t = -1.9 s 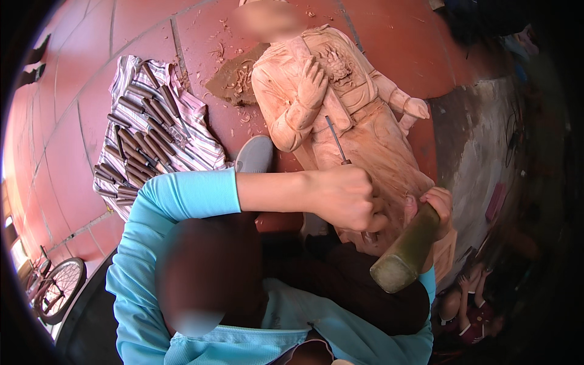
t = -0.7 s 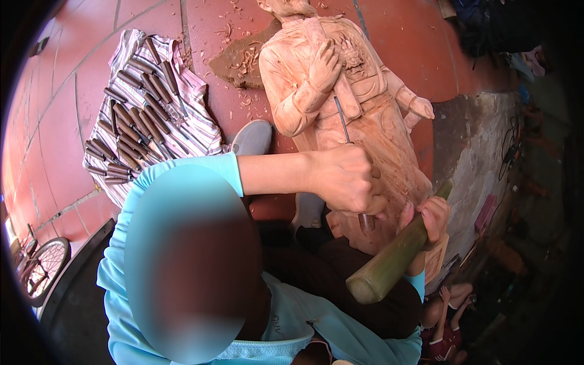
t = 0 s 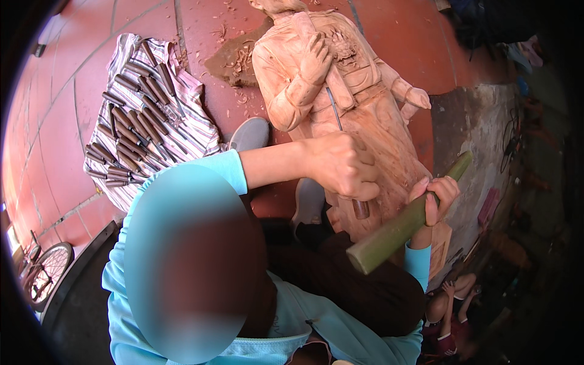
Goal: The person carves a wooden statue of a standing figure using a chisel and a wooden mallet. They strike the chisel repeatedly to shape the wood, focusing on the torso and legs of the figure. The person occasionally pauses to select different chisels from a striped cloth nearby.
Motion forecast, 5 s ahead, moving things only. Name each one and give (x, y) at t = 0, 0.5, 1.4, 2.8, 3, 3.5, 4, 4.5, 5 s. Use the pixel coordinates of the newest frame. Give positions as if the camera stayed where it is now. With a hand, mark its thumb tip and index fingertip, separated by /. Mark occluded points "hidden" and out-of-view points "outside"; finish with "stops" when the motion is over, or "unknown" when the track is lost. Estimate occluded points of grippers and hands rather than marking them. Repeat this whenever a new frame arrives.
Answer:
green wooden mallet: (403, 224) (409, 225) (411, 231) (400, 236) (400, 233) (397, 228) (394, 227) (398, 229) (401, 231)
narrow chisel with brown handle: (346, 149) (344, 147) (345, 152) (342, 151) (342, 151) (347, 145) (349, 151) (358, 140) (359, 141)
left hand: (371, 189)/(351, 181) (355, 187)/(348, 181) (372, 199)/(345, 191) (375, 191)/(344, 185) (375, 193)/(347, 186) (382, 173)/(350, 175) (385, 186)/(354, 183) (388, 168)/(378, 166) (402, 169)/(373, 167)
right hand: (426, 176)/(427, 193) (430, 178)/(428, 196) (435, 179)/(440, 198) (418, 185)/(424, 205) (417, 183)/(423, 202) (412, 183)/(416, 202) (411, 183)/(414, 201) (417, 181)/(422, 199) (418, 180)/(426, 198)

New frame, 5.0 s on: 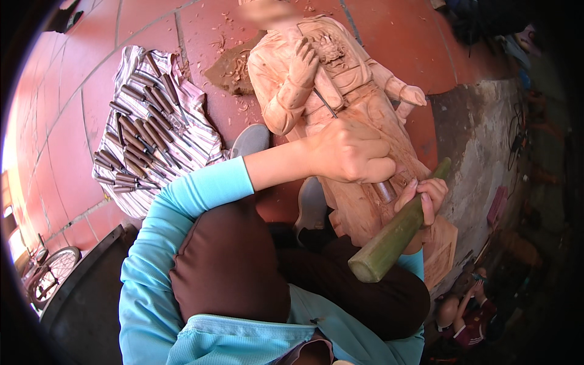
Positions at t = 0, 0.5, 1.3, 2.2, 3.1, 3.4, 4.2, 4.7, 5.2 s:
green wooden mallet: (400, 229) (404, 231) (400, 231) (400, 225) (392, 219) (391, 218) (389, 216) (388, 211) (390, 203)
narrow chisel with brown handle: (350, 139) (347, 149) (338, 141) (339, 146) (342, 149) (340, 143) (343, 142) (341, 149) (338, 141)
left hand: (396, 165)/(365, 163) (370, 188)/(358, 181) (368, 175)/(340, 171) (366, 186)/(341, 178) (370, 185)/(353, 180) (358, 181)/(356, 174) (369, 177)/(357, 173) (368, 175)/(360, 171) (372, 165)/(354, 164)
right hand: (417, 177)/(424, 194) (419, 178)/(427, 194) (420, 178)/(422, 195) (418, 176)/(423, 192) (409, 175)/(415, 190) stops

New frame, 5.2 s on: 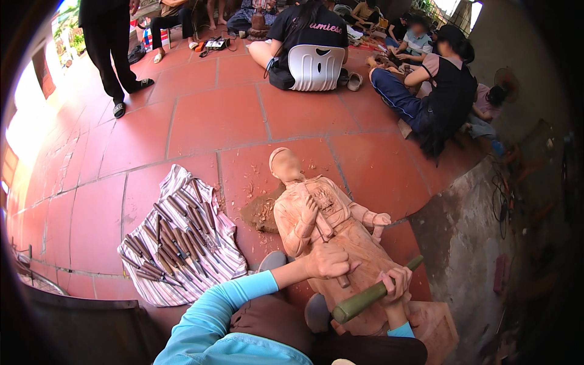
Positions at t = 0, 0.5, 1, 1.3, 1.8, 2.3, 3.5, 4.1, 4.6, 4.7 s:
narrow chisel with brown handle: (331, 255) (337, 265) (332, 259) (330, 258) (329, 263) (332, 254) (321, 274) (285, 269) (163, 253) hidden
left hand: (355, 267)/(342, 267) (350, 286)/(352, 281) (345, 289)/(346, 282) (340, 289)/(340, 281) (346, 291)/(342, 286) (347, 279)/(347, 274) (343, 299)/(339, 294) (296, 271)/(290, 260) (176, 265)/(167, 258) (185, 266)/(175, 261)
right hand: (384, 273)/(386, 276) (384, 274)/(386, 276) (383, 272)/(385, 275) (385, 272)/(386, 275) (383, 272)/(385, 275) (383, 273)/(385, 276) (381, 272)/(383, 276) (377, 273)/(381, 272) (383, 267)/(385, 264) (383, 266)/(385, 262)

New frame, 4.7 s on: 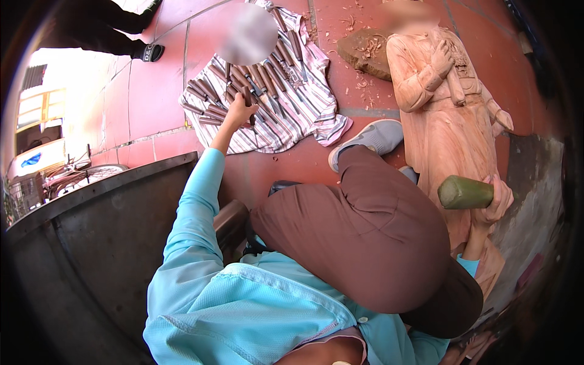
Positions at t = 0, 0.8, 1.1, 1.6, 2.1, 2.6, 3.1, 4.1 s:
green wooden mallet: (472, 193) (471, 188) (484, 185) (522, 176) (523, 184) (521, 182) (521, 206) (516, 199)
chisel with dark wooden handle: hidden (262, 106) (333, 4) (524, 79) (491, 56) hidden hidden hidden
left hand: (256, 107)/(244, 101) (271, 99)/(272, 102) (363, 16)/outside (538, 87)/(530, 84) (489, 92)/(488, 92) (485, 109)/(482, 106) (455, 87)/(462, 89) (476, 104)/(475, 108)
right hand: (490, 175)/(497, 173) (473, 180)/(489, 173) (488, 180)/(506, 173) (511, 187)/(532, 185) (516, 197)/(539, 198) (513, 181)/(543, 189) (518, 203)/(542, 203) (514, 188)/(537, 193)

